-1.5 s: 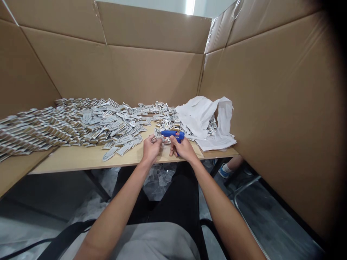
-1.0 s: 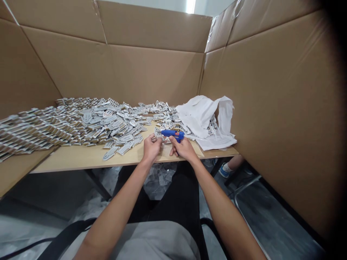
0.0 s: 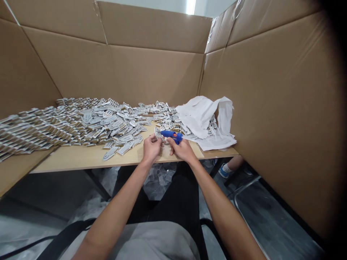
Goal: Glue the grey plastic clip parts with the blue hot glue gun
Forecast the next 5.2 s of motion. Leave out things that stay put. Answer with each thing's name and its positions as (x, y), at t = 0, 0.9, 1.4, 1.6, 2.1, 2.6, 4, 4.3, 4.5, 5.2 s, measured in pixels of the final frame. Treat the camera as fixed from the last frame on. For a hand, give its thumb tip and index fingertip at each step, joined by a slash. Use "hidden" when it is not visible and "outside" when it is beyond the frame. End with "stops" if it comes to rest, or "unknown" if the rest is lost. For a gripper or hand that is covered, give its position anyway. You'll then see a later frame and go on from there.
blue hot glue gun: (172, 135) (177, 132) (173, 134) (172, 134) (172, 134) (172, 135) (180, 131) (180, 130) (186, 129) (176, 134)
grey plastic clip: (158, 133) (158, 137) (158, 138) (158, 138) (158, 138) (158, 139) (114, 103) (114, 102) hidden hidden
left hand: (165, 137)/(163, 138) (157, 133)/(156, 136) (157, 134)/(156, 135) (158, 135)/(156, 136) (157, 135)/(156, 136) (157, 135)/(155, 136) (117, 113)/(116, 110) (120, 111)/(120, 110) (134, 114)/(133, 114) (161, 137)/(162, 137)
right hand: (167, 138)/(169, 146) (174, 133)/(172, 143) (168, 136)/(171, 147) (168, 136)/(171, 147) (168, 137)/(173, 148) (167, 137)/(172, 150) (175, 130)/(174, 141) (175, 130)/(174, 140) (179, 130)/(177, 139) (172, 143)/(174, 136)

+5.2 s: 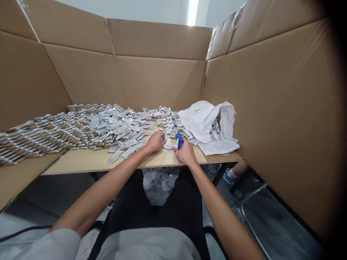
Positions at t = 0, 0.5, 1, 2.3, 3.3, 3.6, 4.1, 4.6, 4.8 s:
blue hot glue gun: (179, 139) (178, 140) (186, 137) (180, 137) (178, 138) (180, 138) (178, 136) (173, 141) (173, 141)
grey plastic clip: (167, 143) (164, 141) (165, 142) (166, 144) (165, 144) (165, 144) (157, 140) stops
left hand: (164, 142)/(165, 141) (164, 142)/(161, 136) (164, 146)/(165, 143) (169, 149)/(168, 143) (168, 144)/(164, 143) (172, 146)/(165, 144) (163, 139)/(160, 142) (164, 146)/(161, 142) (164, 146)/(162, 143)
right hand: (175, 148)/(177, 141) (175, 148)/(180, 143) (179, 142)/(183, 140) (172, 145)/(175, 142) (170, 145)/(176, 143) (170, 145)/(176, 143) (175, 138)/(174, 146) (170, 142)/(172, 153) (170, 142)/(173, 154)

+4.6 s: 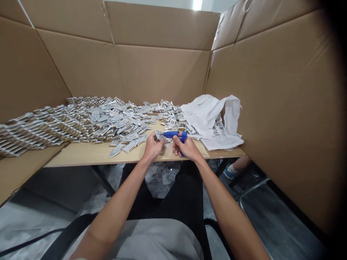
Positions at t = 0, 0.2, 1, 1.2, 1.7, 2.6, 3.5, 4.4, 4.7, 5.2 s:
blue hot glue gun: (176, 134) (175, 135) (175, 134) (175, 134) (172, 137) (173, 134) (173, 135) (178, 132) (181, 130) (181, 130)
grey plastic clip: (159, 136) (159, 135) (159, 136) (159, 135) (160, 135) (160, 140) (160, 140) (159, 139) (128, 109) hidden
left hand: (166, 140)/(163, 136) (166, 140)/(164, 136) (165, 141)/(164, 137) (165, 141)/(163, 137) (166, 139)/(163, 136) (161, 136)/(157, 131) (160, 136)/(156, 132) (161, 136)/(156, 132) (138, 112)/(134, 110) (127, 102)/(127, 101)
right hand: (173, 136)/(174, 147) (173, 136)/(175, 148) (172, 136)/(176, 151) (172, 136)/(175, 151) (167, 141)/(170, 142) (170, 136)/(173, 148) (168, 136)/(173, 150) (173, 134)/(175, 143) (177, 130)/(176, 141) (177, 130)/(176, 140)

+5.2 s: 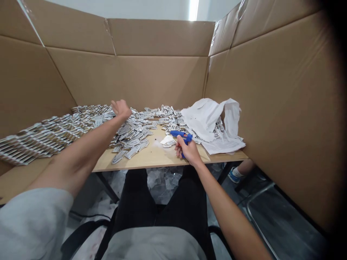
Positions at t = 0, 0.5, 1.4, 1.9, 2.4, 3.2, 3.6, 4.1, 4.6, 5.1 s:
blue hot glue gun: (182, 135) (182, 138) (194, 133) (185, 135) (188, 134) (183, 135) (181, 136) (177, 137) (176, 138) (174, 142)
grey plastic clip: hidden (170, 143) (168, 141) (171, 143) (175, 142) (174, 148) (163, 139) stops
left hand: (129, 110)/(129, 108) (174, 141)/(167, 138) (172, 144)/(169, 141) (174, 143)/(171, 140) (175, 143)/(177, 145) (179, 148)/(177, 148) (170, 142)/(165, 140) stops
right hand: (178, 136)/(177, 145) (176, 147)/(178, 145) (182, 138)/(186, 142) (174, 143)/(180, 144) (177, 141)/(182, 142) (175, 143)/(181, 142) (178, 138)/(176, 146) (174, 140)/(176, 152) (172, 141)/(176, 152) (170, 143)/(173, 146)

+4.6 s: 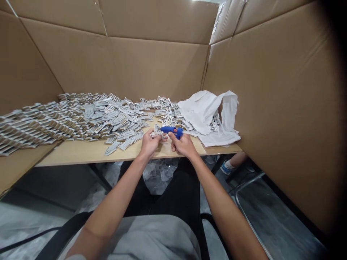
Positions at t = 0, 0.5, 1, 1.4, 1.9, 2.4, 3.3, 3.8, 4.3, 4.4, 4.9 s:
blue hot glue gun: (172, 130) (170, 133) (177, 127) (172, 131) (171, 130) (170, 131) (178, 127) (186, 127) (175, 130) (177, 130) (190, 127)
grey plastic clip: (158, 131) (158, 130) (157, 132) (157, 136) (157, 136) (158, 137) (143, 127) hidden hidden hidden hidden
left hand: (166, 134)/(160, 131) (165, 133)/(158, 131) (155, 129)/(155, 133) (156, 131)/(156, 134) (157, 131)/(155, 135) (157, 131)/(155, 135) (144, 122)/(144, 123) (146, 121)/(145, 120) (167, 123)/(164, 124) (171, 123)/(166, 123) (166, 120)/(165, 119)
right hand: (168, 132)/(171, 144) (165, 135)/(168, 138) (175, 128)/(173, 139) (169, 131)/(171, 143) (168, 131)/(172, 145) (166, 133)/(171, 145) (174, 127)/(173, 138) (176, 130)/(178, 134) (172, 140)/(173, 136) (174, 139)/(174, 135) (180, 130)/(183, 131)

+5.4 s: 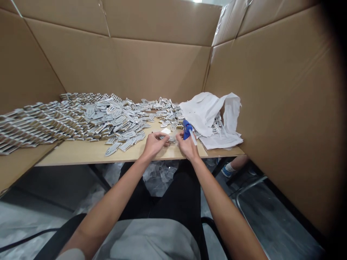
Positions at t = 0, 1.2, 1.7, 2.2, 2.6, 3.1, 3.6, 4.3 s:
blue hot glue gun: (187, 129) (184, 128) (183, 128) (175, 130) (171, 132) (171, 132) (171, 133) (179, 129)
grey plastic clip: (167, 139) (166, 137) (165, 137) (154, 133) (156, 134) (156, 133) (156, 133) (160, 136)
left hand: (172, 136)/(169, 136) (172, 140)/(166, 135) (170, 138)/(164, 135) (162, 131)/(157, 132) (166, 134)/(159, 133) (165, 134)/(159, 133) (164, 135)/(158, 134) (159, 132)/(158, 135)
right hand: (178, 134)/(180, 134) (173, 135)/(176, 134) (172, 135)/(178, 134) (172, 132)/(170, 141) (168, 135)/(170, 146) (168, 135)/(170, 147) (168, 135)/(170, 147) (175, 131)/(174, 141)

